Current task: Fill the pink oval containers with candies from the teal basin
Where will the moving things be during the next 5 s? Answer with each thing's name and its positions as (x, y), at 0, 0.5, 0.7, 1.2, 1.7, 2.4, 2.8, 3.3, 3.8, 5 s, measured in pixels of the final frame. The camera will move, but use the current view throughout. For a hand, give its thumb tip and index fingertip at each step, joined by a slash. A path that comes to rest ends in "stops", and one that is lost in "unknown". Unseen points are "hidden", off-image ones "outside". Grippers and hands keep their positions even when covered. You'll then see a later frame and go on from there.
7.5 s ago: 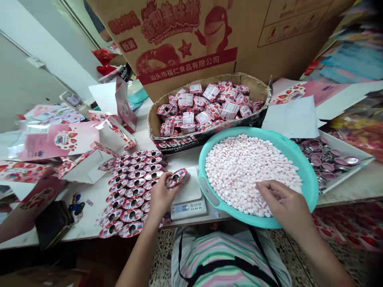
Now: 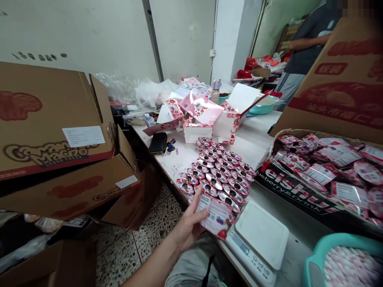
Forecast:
pink oval container: (215, 215) (270, 228) (379, 281) outside outside outside outside outside outside outside
left hand: (208, 210)/(201, 189) (261, 215)/(263, 207) outside/(355, 243) outside outside outside outside outside outside outside

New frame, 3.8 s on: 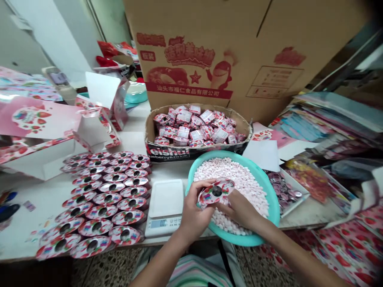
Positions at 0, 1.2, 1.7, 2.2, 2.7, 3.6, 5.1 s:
pink oval container: (214, 194) (225, 192) (223, 192) (223, 191) (223, 192) (225, 201) (166, 195)
handful of pale pink candies: hidden (247, 176) (241, 176) (239, 174) (235, 175) hidden hidden
left hand: (214, 202)/(211, 188) (227, 201)/(228, 185) (228, 200)/(228, 183) (229, 198)/(227, 180) (229, 197)/(226, 179) (227, 210)/(221, 193) (156, 200)/(146, 184)
right hand: (217, 204)/(219, 201) (244, 162)/(249, 165) (238, 155)/(240, 165) (238, 155)/(239, 168) (237, 154)/(237, 169) (252, 165)/(253, 173) (237, 194)/(234, 196)

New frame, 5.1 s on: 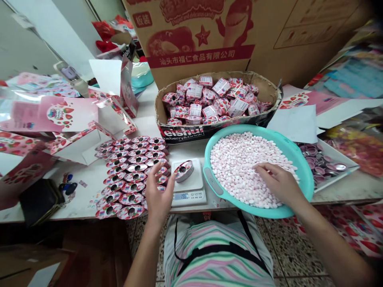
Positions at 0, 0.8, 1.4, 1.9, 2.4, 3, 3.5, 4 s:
left hand: (174, 176)/(162, 163) (162, 176)/(160, 169) (166, 180)/(165, 172) (163, 179)/(162, 172) (161, 184)/(161, 177) (152, 191)/(153, 184) stops
right hand: (258, 169)/(254, 171) (253, 172)/(251, 172) (242, 178)/(238, 177) (239, 175)/(240, 177) (189, 164)/(191, 163) (176, 173)/(177, 173) (176, 174)/(178, 173) (180, 175)/(180, 176)

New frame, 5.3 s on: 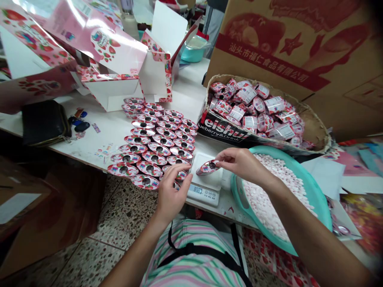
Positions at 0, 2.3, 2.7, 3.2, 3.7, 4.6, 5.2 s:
pink oval container: (208, 167) (116, 114) (125, 116) hidden hidden hidden hidden
pink oval container: hidden hidden hidden hidden hidden (288, 156) (295, 179)
left hand: (190, 176)/(191, 170) (111, 119)/(116, 109) (125, 120)/(129, 110) (146, 90)/(138, 75) (236, 119)/(243, 115) (293, 168)/(270, 150) unknown

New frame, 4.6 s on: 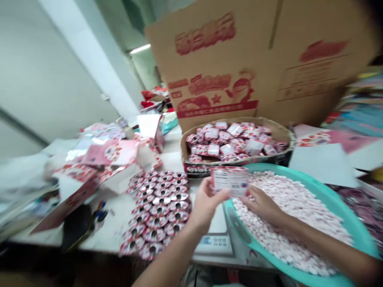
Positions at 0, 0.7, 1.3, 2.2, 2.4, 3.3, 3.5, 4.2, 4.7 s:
pink oval container: (230, 182) (258, 194) (282, 206) (276, 202) (277, 203) (273, 203) stops
handful of pale pink candies: hidden hidden (302, 189) (290, 189) (287, 189) (283, 188) (282, 188) (281, 189) hidden

